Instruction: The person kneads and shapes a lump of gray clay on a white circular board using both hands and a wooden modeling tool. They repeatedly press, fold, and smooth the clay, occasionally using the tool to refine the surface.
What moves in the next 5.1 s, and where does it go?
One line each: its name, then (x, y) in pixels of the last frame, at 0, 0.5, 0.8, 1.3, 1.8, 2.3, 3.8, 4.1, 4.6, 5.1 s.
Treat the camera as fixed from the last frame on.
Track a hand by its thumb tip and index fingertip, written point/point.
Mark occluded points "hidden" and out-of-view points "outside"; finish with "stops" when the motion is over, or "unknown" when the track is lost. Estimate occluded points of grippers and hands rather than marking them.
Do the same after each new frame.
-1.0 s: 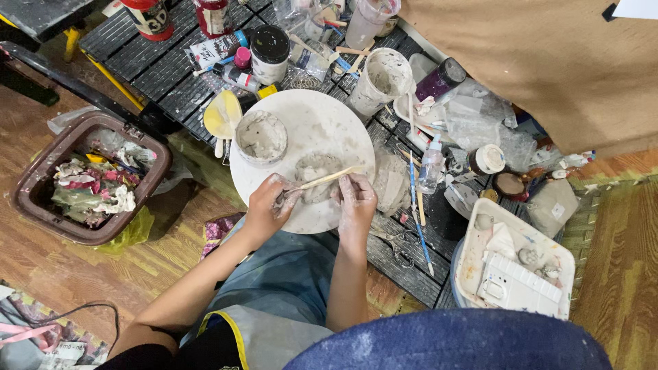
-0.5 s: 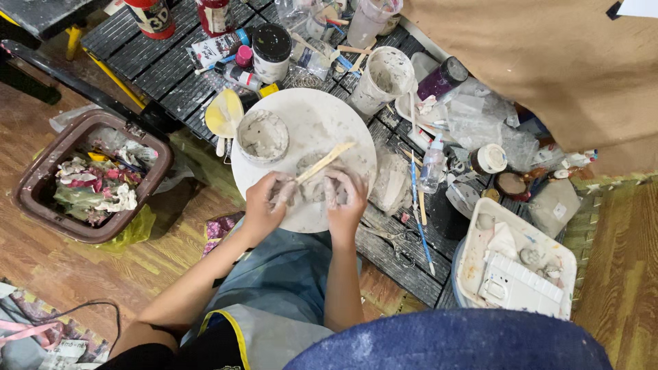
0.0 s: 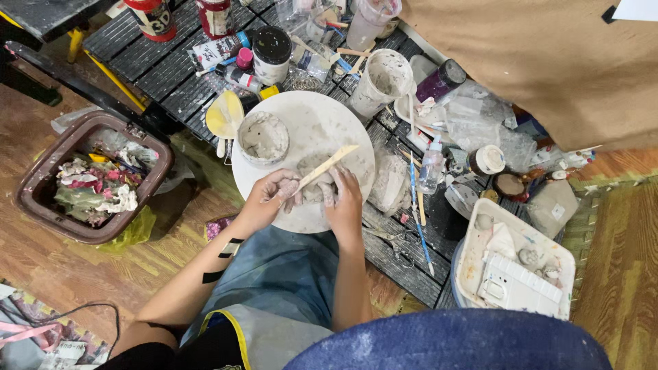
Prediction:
wooden modeling tool: (324, 168) (321, 166) (321, 167) (320, 164) (317, 162) (323, 174) (332, 175) (312, 165) (280, 170) (281, 148)
small round tub of clay: (263, 139) (263, 139) (263, 139) (263, 139) (263, 139) (263, 139) (263, 139) (263, 139) (263, 139) (277, 113)
left hand: (294, 187)/(301, 181) (293, 186)/(300, 181) (296, 192)/(304, 183) (296, 193)/(302, 183) (294, 193)/(301, 180) (298, 193)/(299, 183) (302, 198)/(297, 196) (283, 191)/(279, 186) (269, 199)/(262, 179) (302, 206)/(295, 167)
right hand: (323, 183)/(332, 165) (320, 189)/(356, 159) (312, 187)/(328, 160) (316, 178)/(315, 170) (320, 175)/(320, 167) (322, 180)/(336, 169) (332, 177)/(329, 170) (347, 180)/(352, 161) (304, 181)/(309, 159) (319, 189)/(331, 157)

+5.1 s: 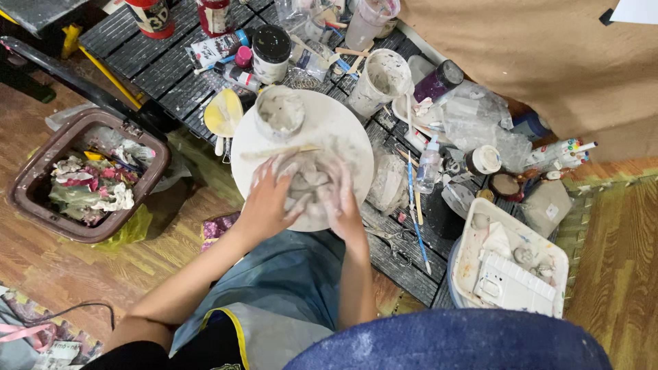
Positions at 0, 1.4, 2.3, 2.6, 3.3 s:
lump of gray clay: (307, 180) (300, 176) (303, 175) (283, 174) (292, 181)
small round tub of clay: (280, 112) (292, 107) stops
left hand: (303, 205)/(296, 166) (300, 191)/(290, 150) (291, 189)/(281, 154) (254, 177)/(250, 152) (252, 193)/(243, 161)
right hand: (320, 188)/(332, 156) (315, 189)/(316, 169) (323, 187)/(334, 162) (269, 169)/(281, 155) (279, 197)/(283, 179)

